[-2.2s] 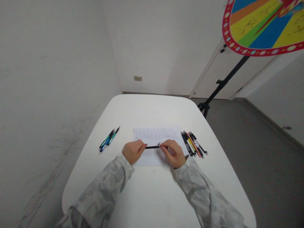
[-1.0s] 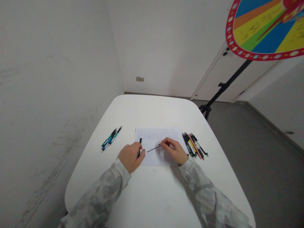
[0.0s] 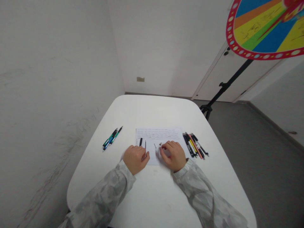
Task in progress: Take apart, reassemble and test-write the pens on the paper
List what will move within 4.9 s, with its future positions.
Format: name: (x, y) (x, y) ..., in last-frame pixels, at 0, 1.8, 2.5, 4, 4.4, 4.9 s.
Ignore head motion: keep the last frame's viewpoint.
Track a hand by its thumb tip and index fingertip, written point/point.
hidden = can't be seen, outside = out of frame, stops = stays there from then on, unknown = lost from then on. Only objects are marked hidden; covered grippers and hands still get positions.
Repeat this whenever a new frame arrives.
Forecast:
black pen: (141, 143) (141, 143) (141, 143) (141, 143) (139, 147) (149, 151)
thin ink refill: (145, 148) hidden (153, 149) (156, 150) (164, 144) (166, 143)
right hand: (161, 148)/(162, 151) (155, 148)/(156, 148) (162, 147)/(165, 146) (160, 148)/(159, 147) (168, 141)/(168, 143) (170, 141)/(170, 142)

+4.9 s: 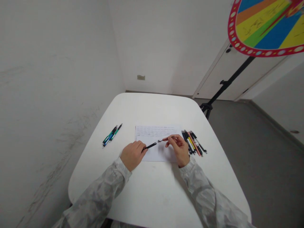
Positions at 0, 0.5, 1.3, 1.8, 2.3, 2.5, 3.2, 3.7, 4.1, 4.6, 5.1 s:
black pen: (147, 148) (150, 148) (146, 146) (147, 145) (148, 145) (149, 146) (154, 147) (154, 146) (154, 146) (156, 143) (176, 131)
thin ink refill: (164, 140) (161, 143) (158, 142) hidden hidden hidden hidden hidden hidden hidden hidden
left hand: (147, 148)/(145, 149) (148, 149)/(146, 149) (145, 147)/(143, 147) (147, 146)/(145, 146) (148, 146)/(146, 146) (148, 147)/(146, 146) (151, 148)/(149, 148) (152, 147)/(150, 147) (152, 147)/(150, 147) (149, 146)/(149, 143) (152, 147)/(150, 144)
right hand: (169, 137)/(169, 139) (163, 143)/(163, 143) (163, 142)/(161, 140) (161, 144)/(157, 142) (161, 145)/(159, 139) (161, 145)/(161, 144) (162, 143)/(165, 152) (163, 142)/(167, 151) (163, 141)/(167, 150) (168, 140)/(167, 145) (180, 123)/(178, 137)

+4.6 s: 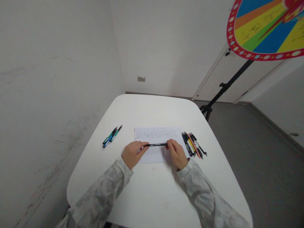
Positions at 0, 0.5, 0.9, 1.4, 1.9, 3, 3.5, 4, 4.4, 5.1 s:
black pen: (156, 145) (176, 133) (180, 129) (182, 128) (181, 129) (175, 139) stops
left hand: (149, 148)/(149, 145) (152, 148)/(150, 145) (150, 149)/(150, 147) (150, 154)/(149, 148) stops
right hand: (167, 142)/(166, 147) (180, 125)/(177, 139) (190, 122)/(182, 135) (191, 123)/(184, 135) (192, 122)/(182, 134) (166, 138)/(169, 141) (167, 138)/(170, 141) stops

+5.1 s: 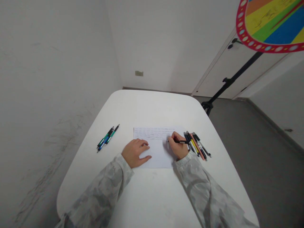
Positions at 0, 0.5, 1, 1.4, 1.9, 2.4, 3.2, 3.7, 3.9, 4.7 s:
black pen: (180, 142) (180, 141) (188, 146) (195, 149) (189, 148) (190, 146) stops
green pen with black grip: (113, 134) (113, 134) (113, 134) (113, 134) (113, 134) (111, 136) (154, 144) (152, 146) (151, 147) (151, 148)
left hand: (151, 156)/(149, 150) (151, 156)/(149, 149) (150, 156)/(149, 149) (150, 156)/(149, 149) (142, 148)/(140, 143) (110, 139)/(109, 138) (146, 147)/(146, 146) (147, 147)/(146, 148) stops

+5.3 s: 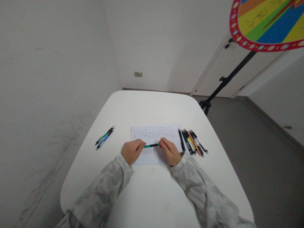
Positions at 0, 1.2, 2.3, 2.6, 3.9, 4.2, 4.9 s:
green pen with black grip: (147, 146) (143, 143) (133, 145) (134, 145) (131, 145) stops
thin ink refill: hidden (156, 138) (163, 136) (159, 143) (144, 143) stops
small pen spring: hidden hidden hidden hidden (152, 145) (153, 145) (152, 151)
left hand: (146, 145)/(145, 147) (146, 144)/(144, 144) (136, 143)/(135, 144) (136, 146)/(133, 149) (144, 150)/(143, 153) (142, 148)/(138, 152) (132, 145)/(129, 150)
right hand: (161, 142)/(160, 149) (161, 144)/(159, 140) (171, 135)/(170, 136) (166, 139)/(167, 141) (154, 146)/(156, 149) (159, 144)/(159, 147) (165, 150)/(165, 147)

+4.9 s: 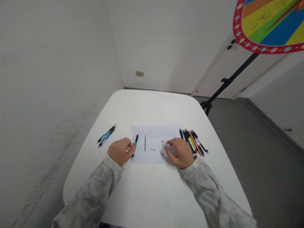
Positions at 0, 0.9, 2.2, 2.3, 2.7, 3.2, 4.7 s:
green pen with black grip: (135, 146) (135, 146) (135, 146) (135, 146) (135, 143) (142, 149) (145, 148)
thin ink refill: (145, 144) hidden (149, 145) (149, 145) (154, 142) (162, 138) hidden
left hand: (133, 143)/(130, 148) (146, 145)/(144, 142) (150, 144)/(151, 144) (151, 145)/(151, 145) (138, 142)/(134, 142) (144, 149)/(143, 149) (146, 150)/(145, 149)
right hand: (166, 148)/(165, 145) (153, 149)/(153, 146) (153, 143)/(153, 142) (152, 143)/(152, 142) (159, 137)/(158, 139) (168, 135)/(168, 136) (158, 144)/(157, 145)

